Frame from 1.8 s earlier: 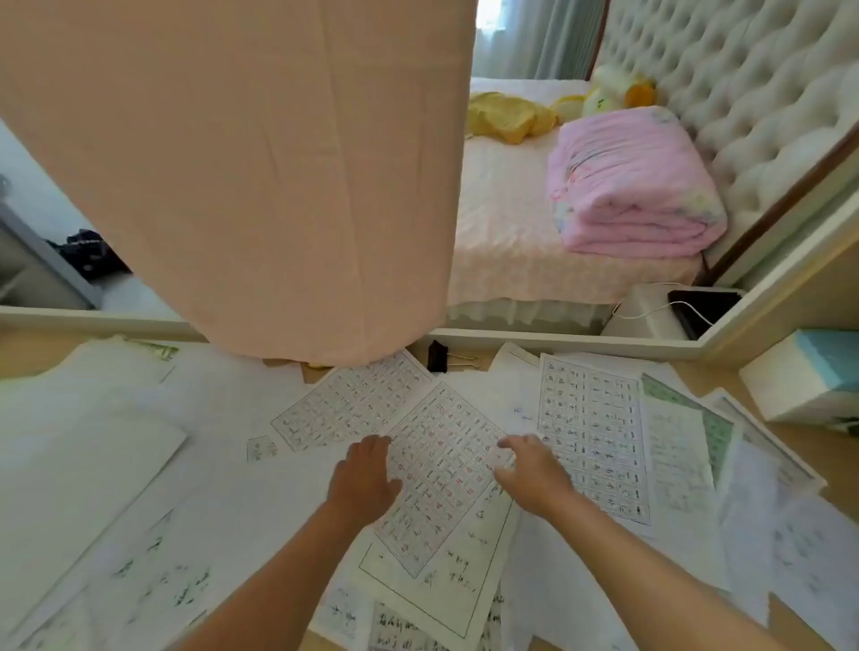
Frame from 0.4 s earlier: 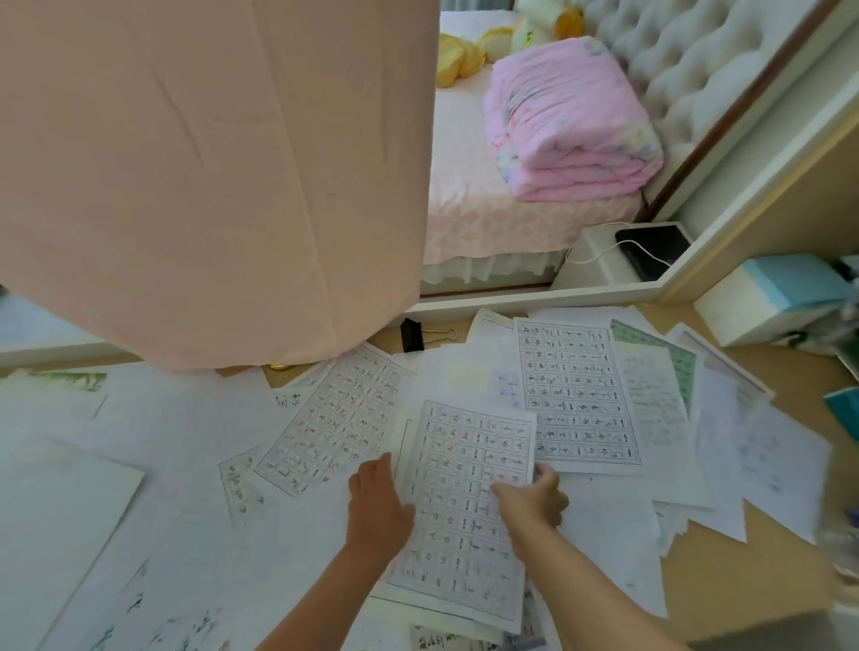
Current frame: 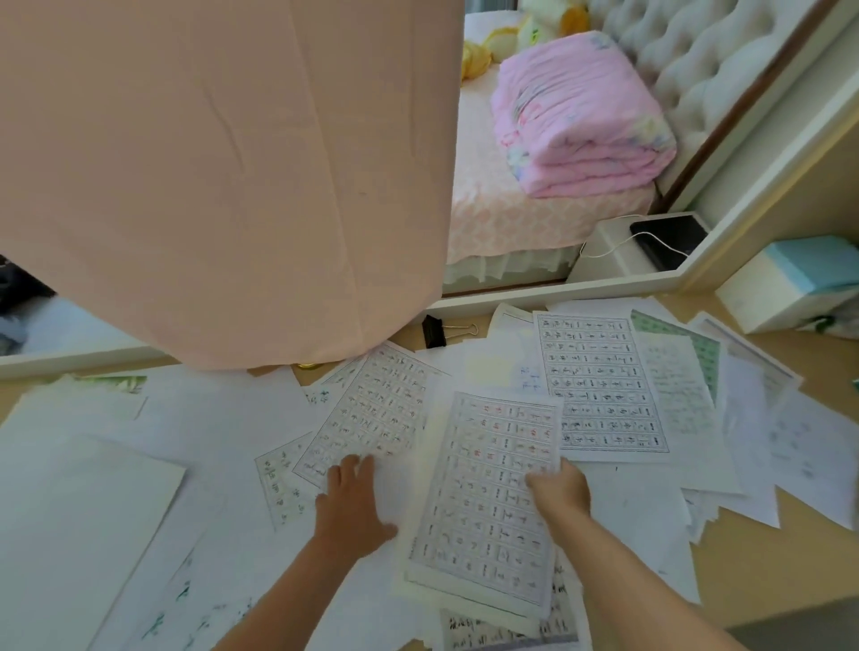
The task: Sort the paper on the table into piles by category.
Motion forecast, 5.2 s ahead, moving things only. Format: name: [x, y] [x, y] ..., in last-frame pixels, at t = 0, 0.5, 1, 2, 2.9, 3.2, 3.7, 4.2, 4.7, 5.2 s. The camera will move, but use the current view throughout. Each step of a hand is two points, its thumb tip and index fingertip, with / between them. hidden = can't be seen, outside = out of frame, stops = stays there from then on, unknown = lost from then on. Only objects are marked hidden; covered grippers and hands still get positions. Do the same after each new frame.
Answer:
stack of grid practice sheets and white paper: [486, 499] [482, 498] [374, 528] [568, 420] [623, 395] [590, 429] [568, 396] [465, 410] [413, 519] [418, 538]
left hand: [399, 519]/[370, 453] [347, 482]/[347, 484] [328, 517]/[324, 500] [520, 434]/[516, 424] [514, 421]/[489, 386] [456, 465]/[406, 409] [390, 471]/[387, 476] [378, 502]/[376, 478] [365, 515]/[354, 497] [362, 540]/[318, 494]
right hand: [534, 480]/[534, 468] [535, 496]/[535, 476] [415, 509]/[409, 486] [610, 418]/[609, 405] [665, 388]/[652, 368] [629, 415]/[612, 397] [612, 392]/[603, 381] [517, 410]/[518, 396] [459, 496]/[446, 455] [549, 515]/[543, 492]

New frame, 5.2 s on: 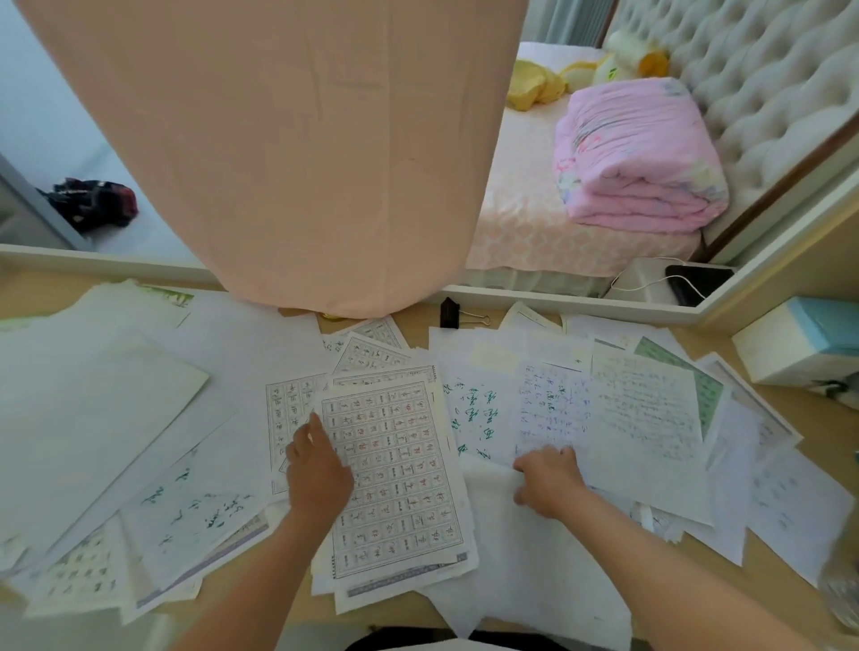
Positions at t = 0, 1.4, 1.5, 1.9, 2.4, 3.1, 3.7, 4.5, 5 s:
stack of grid practice sheets and white paper: [393, 481] [362, 468] [363, 466] [346, 475] [368, 430] [380, 434] [350, 433] [307, 445] [261, 458]
white sheet with teal calligraphy: [476, 409] [459, 409] [450, 401] hidden hidden hidden hidden hidden hidden
left hand: [343, 469]/[315, 419] [326, 445]/[283, 422] [326, 440]/[293, 420] [328, 440]/[312, 391] [333, 401]/[335, 386] [302, 397]/[298, 378] [303, 418]/[298, 434] [278, 415]/[279, 400] [228, 437]/[223, 421]
right hand: [517, 492]/[517, 473] [475, 435]/[486, 428] [466, 423]/[467, 423] [388, 427]/[423, 409] [410, 409]/[419, 402] [433, 418]/[440, 408] [400, 421]/[410, 397] [361, 430]/[393, 401] [380, 434]/[386, 421]

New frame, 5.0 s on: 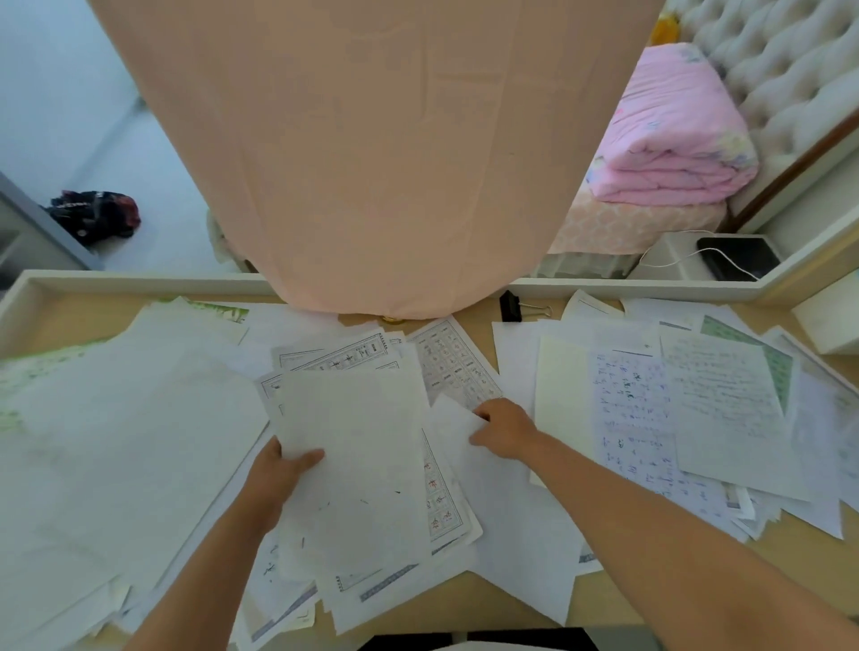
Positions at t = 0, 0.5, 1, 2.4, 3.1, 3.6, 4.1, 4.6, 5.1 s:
stack of grid practice sheets and white paper: [357, 472] [384, 497] [413, 488] [527, 392] [528, 409] [536, 398] [543, 384] [541, 411] [535, 418]
left hand: [323, 455]/[312, 438] [340, 475]/[339, 460] [365, 463]/[358, 448] [512, 369]/[468, 336] [510, 379]/[457, 336] [530, 359]/[544, 327] [476, 366]/[462, 350] [471, 387]/[468, 384] [463, 400]/[467, 391]
right hand: [472, 438]/[473, 424] [472, 414]/[467, 417] [475, 437]/[472, 430] [569, 389]/[589, 341] [583, 380]/[589, 356] [605, 367]/[603, 332] [642, 376]/[646, 356] [616, 422]/[623, 391] [605, 415]/[603, 393]

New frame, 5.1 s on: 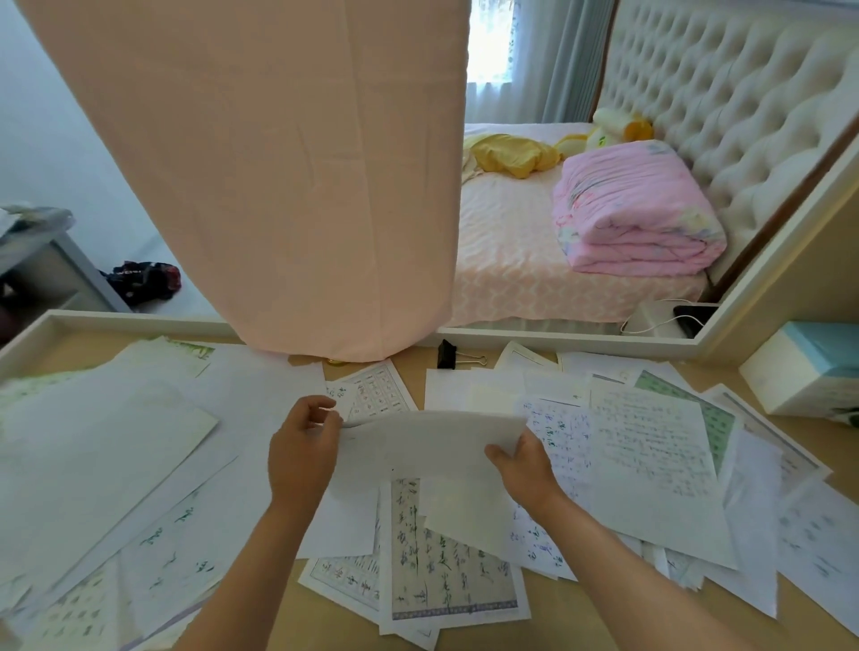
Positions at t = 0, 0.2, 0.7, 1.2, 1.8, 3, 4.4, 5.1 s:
stack of grid practice sheets and white paper: [423, 447] [434, 447] [424, 422] [375, 486] [358, 461] stops
stack of handwritten sheets: [654, 470] [654, 470] [654, 470] [654, 470] [654, 470] [582, 494] [535, 505] [540, 477]
left hand: [331, 414]/[334, 406] [425, 423]/[419, 405] [384, 374]/[383, 354] [347, 450]/[331, 424] [437, 421]/[435, 401] [559, 445]/[543, 443] [475, 450]/[463, 433] [464, 426]/[449, 419]
right hand: [489, 447]/[491, 426] [490, 444]/[488, 427] [491, 419]/[511, 399] [388, 462]/[423, 440] [501, 457]/[504, 448] [638, 494]/[631, 486] [585, 494]/[579, 483] [594, 473]/[583, 458]

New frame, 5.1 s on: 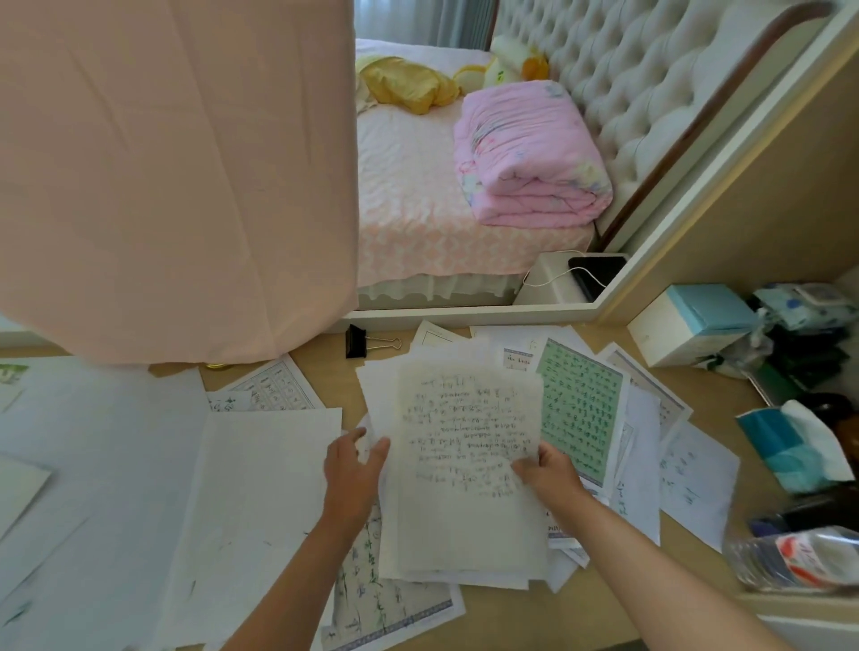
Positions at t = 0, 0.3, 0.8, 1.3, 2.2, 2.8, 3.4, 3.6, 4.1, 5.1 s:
stack of handwritten sheets: [466, 470] [480, 468] [590, 421] [588, 417] [552, 445] [556, 439] [586, 452] [586, 448] [492, 416] [433, 448]
left hand: [385, 439]/[366, 429] [442, 428]/[435, 411] [528, 412]/[509, 389] [521, 399]/[502, 383] [478, 434]/[472, 417] [500, 424]/[499, 413] [536, 432]/[515, 411] [542, 429]/[537, 420] [440, 414]/[433, 403] [396, 416]/[403, 403]
right hand: [518, 464]/[506, 450] [517, 468]/[514, 450] [634, 436]/[634, 429] [622, 427]/[621, 422] [577, 442]/[569, 426] [583, 450]/[580, 440] [615, 464]/[614, 456] [607, 453]/[606, 445] [522, 410]/[519, 401] [476, 454]/[475, 410]

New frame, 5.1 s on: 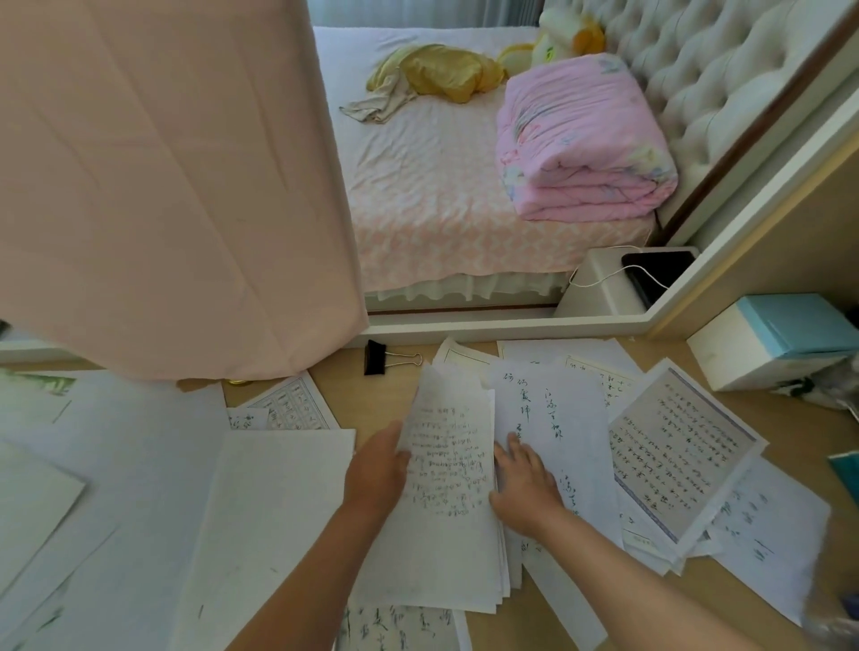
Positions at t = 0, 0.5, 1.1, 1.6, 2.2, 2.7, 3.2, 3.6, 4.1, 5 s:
stack of handwritten sheets: [440, 490] [367, 458] [475, 509] [553, 444] [537, 475] [467, 474] [432, 492] [469, 488] [475, 495] [449, 498]
left hand: [405, 447]/[415, 432] [322, 426]/[319, 404] [436, 458]/[423, 436] [521, 421]/[519, 401] [506, 449]/[485, 421] [423, 436]/[414, 420] [388, 465]/[379, 437] [387, 453]/[381, 450] [439, 473]/[411, 435] [410, 477]/[412, 450]
right hand: [496, 489]/[498, 438] [486, 469]/[496, 439] [536, 445]/[509, 452] [626, 439]/[616, 441] [574, 457]/[587, 442] [518, 457]/[520, 439] [480, 474]/[496, 458] [510, 476]/[513, 465] [532, 485]/[534, 470] [497, 473]/[505, 445]

